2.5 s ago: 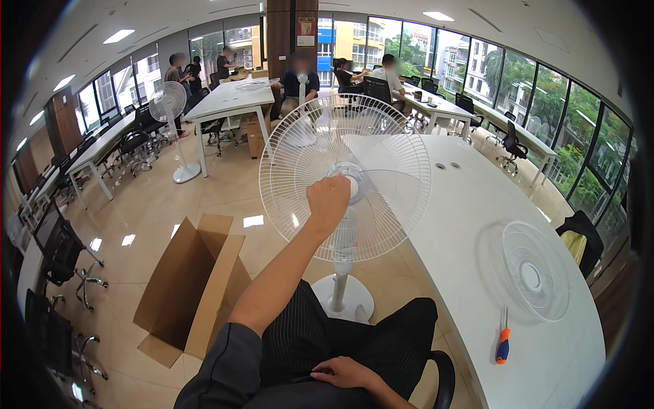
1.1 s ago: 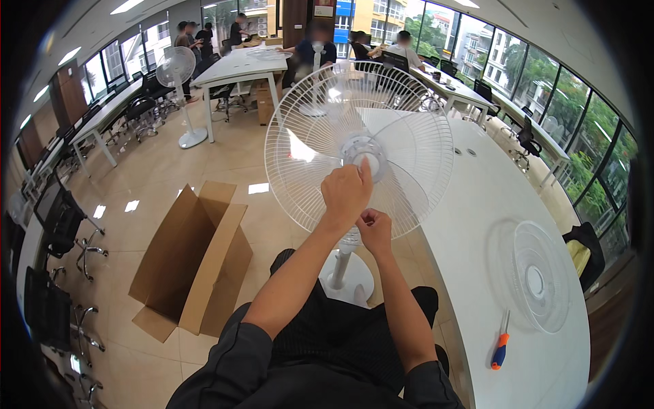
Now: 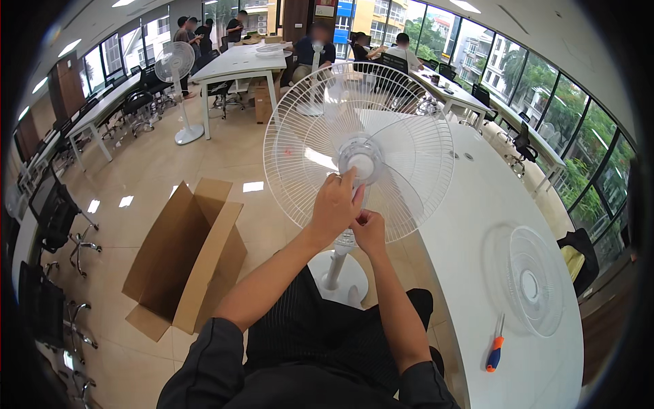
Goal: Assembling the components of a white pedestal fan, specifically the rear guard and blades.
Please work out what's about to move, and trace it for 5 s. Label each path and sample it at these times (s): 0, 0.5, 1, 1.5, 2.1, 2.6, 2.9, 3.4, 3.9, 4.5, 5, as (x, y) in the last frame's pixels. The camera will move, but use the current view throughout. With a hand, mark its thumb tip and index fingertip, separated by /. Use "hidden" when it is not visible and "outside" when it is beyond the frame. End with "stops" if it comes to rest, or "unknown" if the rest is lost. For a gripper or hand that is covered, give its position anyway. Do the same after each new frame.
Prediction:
white Toshiba front fan grille: (531, 282) (531, 282) (531, 282) (531, 282) (531, 282) (540, 280) (575, 263) (582, 235) (401, 360) (361, 299) (347, 286)
left hand: (357, 191)/(357, 168) (360, 178)/(355, 158) (361, 177)/(358, 158) (356, 178)/(353, 162) (326, 215)/(329, 191) (286, 306)/(285, 289) (287, 308)/(288, 297) (335, 320)/(348, 318) (293, 277)/(314, 262) (247, 266)/(261, 286) (267, 311)/(255, 293)
right hand: (347, 217)/(350, 221) (344, 215)/(349, 221) (400, 190)/(404, 191) (378, 209)/(375, 211) (455, 242)/(461, 238) (526, 293)/(532, 295) (594, 287)/(599, 296) unknown

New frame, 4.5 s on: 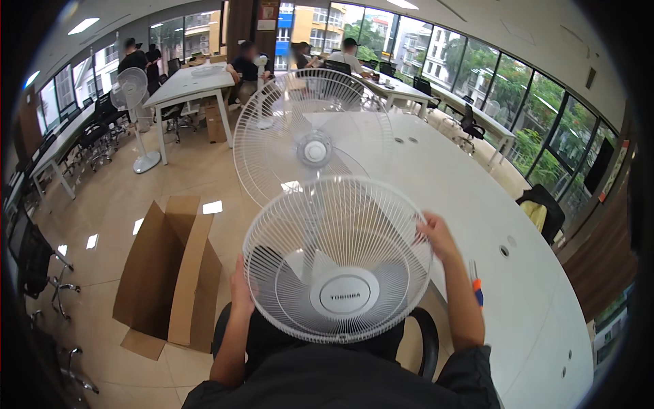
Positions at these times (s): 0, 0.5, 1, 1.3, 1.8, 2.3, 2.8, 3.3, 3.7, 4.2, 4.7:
white Toshiba front fan grille: (339, 266) (324, 260) (318, 152) (313, 141) (318, 150) (320, 151) (316, 155) (316, 153) (316, 153) (316, 157) (314, 158)
left hand: (233, 256)/(249, 272) (258, 296)/(244, 283) (237, 176)/(221, 168) (241, 146)/(231, 145) (251, 149)/(239, 149) (251, 150)/(239, 147) (253, 159)/(238, 151) (250, 162)/(228, 156) (282, 90)/(264, 96) (312, 87)/(279, 75) (285, 96)/(264, 89)
right hand: (418, 224)/(414, 221) (407, 273)/(404, 269) (413, 176)/(408, 183) (399, 152)/(395, 169) (397, 163)/(391, 177) (400, 168)/(394, 181) (393, 177)/(386, 187) (382, 178)/(395, 183) (377, 91)/(382, 106) (349, 78)/(362, 97) (359, 91)/(370, 106)

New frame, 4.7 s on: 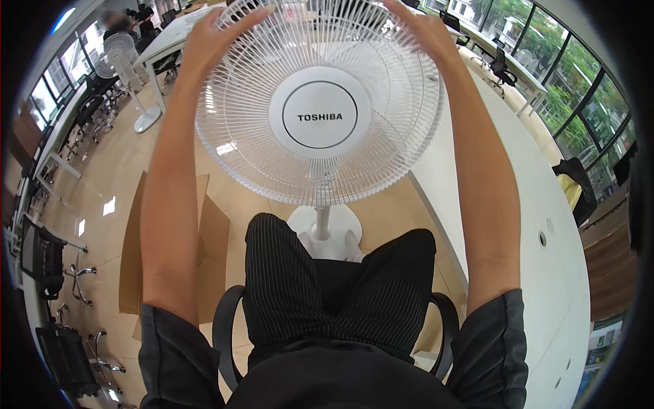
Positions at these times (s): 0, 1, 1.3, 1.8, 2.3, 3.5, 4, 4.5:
white Toshiba front fan grille: (320, 105) (317, 98) (314, 98) (320, 98) (315, 89) (306, 95) (313, 103) (313, 103)
left hand: (259, 20)/(232, 17) (219, 97)/(225, 102) (219, 118)/(229, 125) (222, 143)/(242, 138) (224, 168)/(240, 151) (281, 176)/(282, 166) (300, 240)/(292, 225) (317, 289)/(308, 268)
right hand: (386, 6)/(403, 31) (446, 96)/(421, 107) (445, 118)/(412, 121) (433, 142)/(408, 129) (416, 171)/(398, 148) (376, 199)/(336, 196) (354, 247)/(341, 254) (330, 266)/(333, 267)

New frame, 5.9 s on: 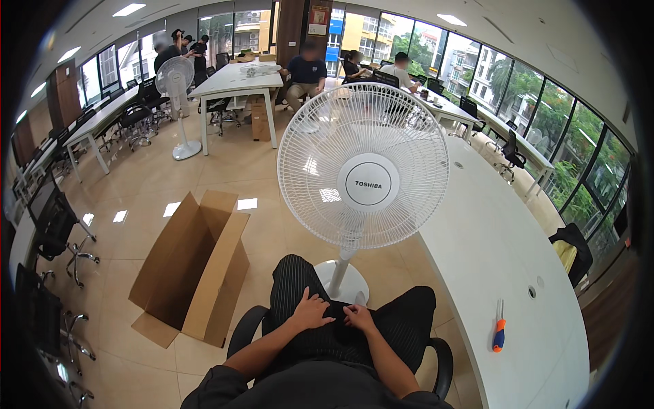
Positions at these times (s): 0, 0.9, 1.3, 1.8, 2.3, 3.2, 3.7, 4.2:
left hand: (333, 320)/(326, 304) (332, 320)/(327, 304) (333, 321)/(326, 304) (333, 320)/(327, 305) (324, 319)/(321, 305) (330, 319)/(325, 305) (330, 282)/(330, 277) (324, 288)/(324, 281)
right hand: (343, 308)/(345, 309) (343, 309)/(346, 310) (343, 309)/(346, 310) (344, 311)/(346, 313) (331, 305)/(332, 298) (340, 305)/(342, 304) (345, 248)/(348, 243) (347, 254)/(347, 251)

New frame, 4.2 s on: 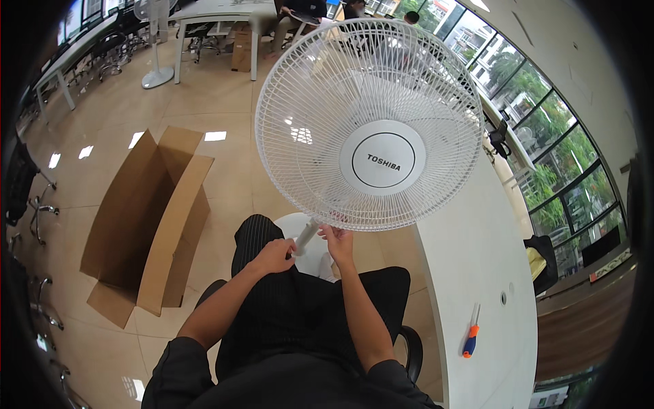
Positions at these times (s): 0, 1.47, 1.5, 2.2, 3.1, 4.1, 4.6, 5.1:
white Toshiba front fan grille: (374, 135) (374, 135) (374, 135) (378, 134) (385, 138) (378, 135) (386, 142) (390, 144)
left hand: (294, 259)/(294, 250) (290, 278)/(286, 273) (289, 278)/(286, 273) (252, 155)/(268, 150) (288, 157)/(272, 159) (286, 162)/(269, 155) (297, 160)/(277, 145) (293, 167)/(277, 154)
right hand: (325, 224)/(325, 220) (316, 224)/(323, 218) (315, 225)/(321, 221) (426, 203)/(414, 190) (420, 202)/(414, 204) (433, 186)/(425, 174) (439, 198)/(432, 195) (438, 206)/(430, 210)

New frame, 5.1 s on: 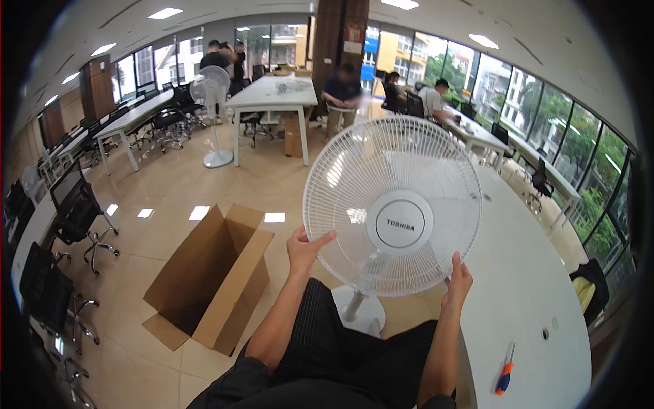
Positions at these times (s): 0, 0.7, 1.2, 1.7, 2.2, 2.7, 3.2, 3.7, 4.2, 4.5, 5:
white Toshiba front fan grille: (395, 211) (393, 207) (394, 199) (501, 223) (577, 265) (555, 292) (538, 311) (541, 321) (552, 357) stops
left hand: (333, 235)/(322, 227) (331, 230)/(319, 231) (324, 224)/(313, 222) (348, 251)/(330, 222) (313, 209)/(312, 204) (315, 246)/(320, 246) (358, 295)/(350, 276) (345, 302)/(339, 290) (348, 307)/(341, 295) (336, 278)/(331, 274) (391, 224)/(404, 213)
right hand: (455, 256)/(452, 261) (458, 248)/(453, 257) (468, 246)/(463, 253) (574, 311)/(564, 304) (585, 310)/(588, 322) (553, 322)/(563, 332) (529, 345)/(540, 347) (529, 365)/(538, 359) (536, 391)/(546, 387) (518, 354)/(527, 347) (409, 252)/(422, 246)

